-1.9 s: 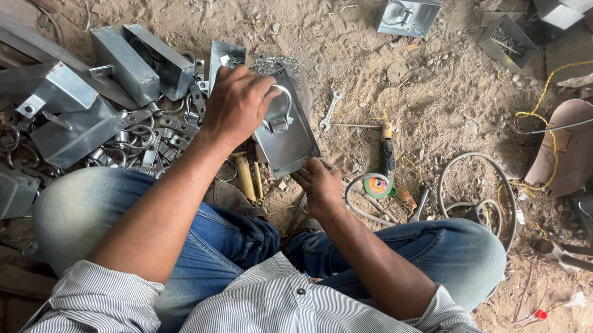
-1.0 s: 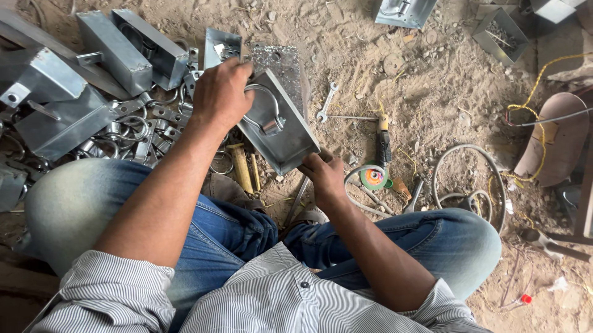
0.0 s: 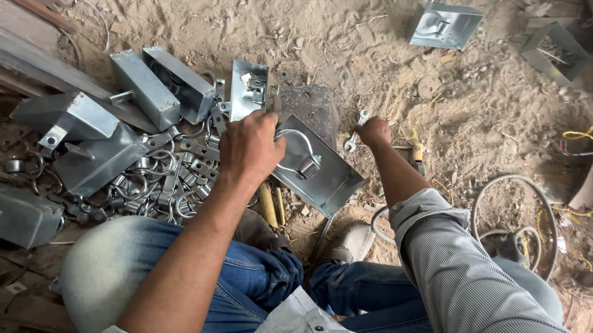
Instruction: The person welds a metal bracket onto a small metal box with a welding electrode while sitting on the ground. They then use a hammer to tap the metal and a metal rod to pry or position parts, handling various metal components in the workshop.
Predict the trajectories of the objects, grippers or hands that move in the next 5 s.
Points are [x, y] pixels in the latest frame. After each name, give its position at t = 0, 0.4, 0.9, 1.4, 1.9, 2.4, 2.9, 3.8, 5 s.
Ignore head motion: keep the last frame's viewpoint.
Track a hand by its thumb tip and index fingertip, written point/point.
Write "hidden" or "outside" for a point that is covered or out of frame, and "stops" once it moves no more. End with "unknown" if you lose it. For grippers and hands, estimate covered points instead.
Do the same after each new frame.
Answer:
small silver wrench: [356, 132] [356, 132] [354, 131] [385, 90] [339, 208] [322, 200] [321, 201] [322, 206] [318, 211]
left hand: [282, 137]/[272, 126] [282, 138]/[273, 125] [278, 140]/[271, 126] [271, 133]/[268, 117] [278, 131]/[276, 142] [277, 131]/[278, 143] [280, 130]/[277, 143] [282, 126]/[278, 137] [276, 128]/[277, 142]
right hand: [353, 126]/[369, 128] [356, 127]/[363, 130] [350, 132]/[357, 134] [388, 93]/[391, 87] [350, 187]/[347, 185] [339, 180]/[336, 186] [336, 186]/[340, 186] [335, 190]/[335, 185] [340, 193]/[334, 188]

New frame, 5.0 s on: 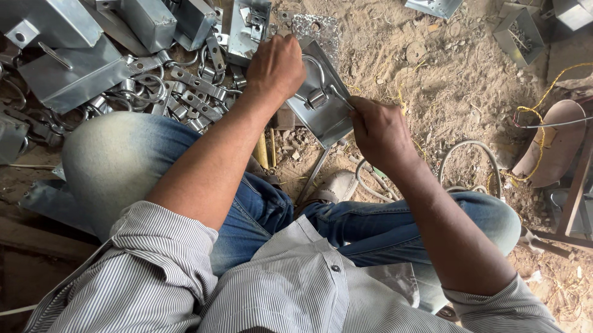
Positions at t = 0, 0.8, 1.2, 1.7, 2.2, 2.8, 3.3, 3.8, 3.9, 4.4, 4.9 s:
left hand: [288, 55]/[288, 68] [283, 56]/[286, 67] [283, 54]/[288, 66] [282, 56]/[286, 70] [279, 55]/[284, 68] [283, 53]/[286, 69] [285, 52]/[289, 69] [282, 51]/[287, 67] [281, 50]/[287, 66] [283, 56]/[286, 62] [287, 48]/[291, 41]
right hand: [353, 109]/[347, 106] [344, 122]/[339, 110] [348, 118]/[342, 106] [346, 117]/[345, 101] [361, 114]/[355, 98] [357, 107]/[349, 99] [347, 110]/[345, 110] [348, 105]/[346, 108] [349, 106]/[347, 106] [364, 117]/[349, 101] [361, 118]/[354, 108]

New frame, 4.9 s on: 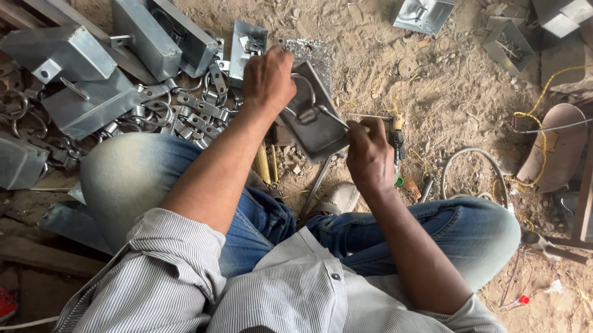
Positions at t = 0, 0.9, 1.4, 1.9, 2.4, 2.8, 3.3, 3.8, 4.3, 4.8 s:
metal box with ring latch: [309, 113] [317, 101] [326, 102] [324, 95] [337, 92] [343, 87] [326, 99] [325, 99] [313, 100] [323, 102]
small silver wrench: [340, 121] [374, 99] [374, 99] [353, 107] [356, 113] [354, 122] [340, 110] [340, 110] [337, 110] [340, 114]
left hand: [281, 72]/[283, 65] [316, 65]/[319, 76] [334, 95]/[328, 87] [341, 118]/[336, 105] [311, 146]/[320, 142] [328, 139]/[330, 132] [332, 63]/[330, 56] [317, 64]/[312, 38] [295, 64]/[298, 47] [316, 69]/[319, 60]
right hand: [353, 131]/[345, 121] [352, 119]/[372, 101] [353, 122]/[365, 107] [328, 147]/[339, 136] [330, 140]/[348, 132] [327, 142]/[340, 138] [319, 145]/[333, 143] [317, 149]/[333, 146] [320, 153]/[332, 148] [322, 147]/[333, 143]

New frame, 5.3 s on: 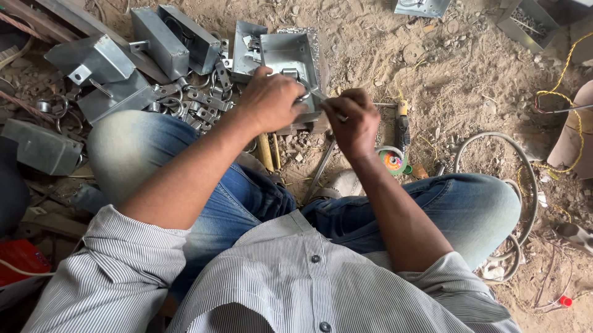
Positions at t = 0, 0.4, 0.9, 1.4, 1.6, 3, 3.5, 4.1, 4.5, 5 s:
metal box with ring latch: [289, 74] [291, 71] [284, 70] [299, 77] [302, 56] stops
small silver wrench: [326, 104] [337, 98] [369, 102] [382, 68] [357, 42] stops
black and yellow welding electrode holder: [402, 127] [402, 127] [402, 127] [402, 127] [402, 127] [402, 127] [413, 121] [468, 82] [419, 58] [416, 61]
left hand: [298, 112]/[295, 105] [290, 110]/[294, 100] [294, 103]/[286, 99] [304, 83]/[294, 89] [259, 25]/[257, 49] [183, 23]/[177, 21] [203, 73]/[199, 68] [232, 70]/[232, 63] [248, 67]/[254, 68] [254, 65]/[255, 69]
right hand: [321, 107]/[327, 105] [339, 92]/[344, 93] [384, 94]/[379, 97] [384, 88]/[396, 69] [387, 90]/[389, 75] [409, 103]/[423, 109] [424, 117]/[424, 126] [497, 88]/[489, 87] [460, 88]/[467, 81] [463, 84]/[473, 77]

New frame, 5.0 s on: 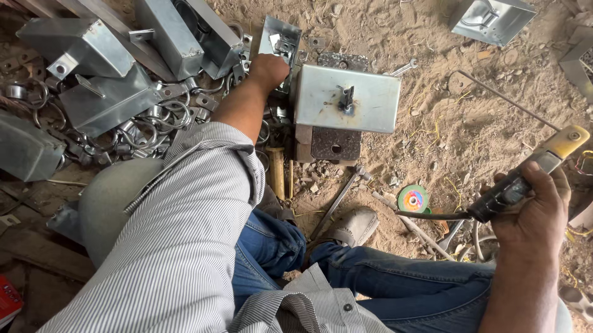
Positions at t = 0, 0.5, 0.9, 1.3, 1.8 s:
black and yellow welding electrode holder: [528, 174] [523, 172] [516, 206] [525, 215] [547, 226]
small flat metal bracket: hidden hidden [293, 60] [321, 111] [324, 137]
left hand: [276, 71]/[277, 76] [277, 68]/[282, 72] [299, 55]/[297, 46] [323, 110]/[322, 108] [323, 135]/[328, 134]
right hand: [530, 167]/[540, 159] [525, 165]/[534, 156] [528, 190]/[514, 187] [530, 196]/[519, 193] [523, 209]/[535, 199]

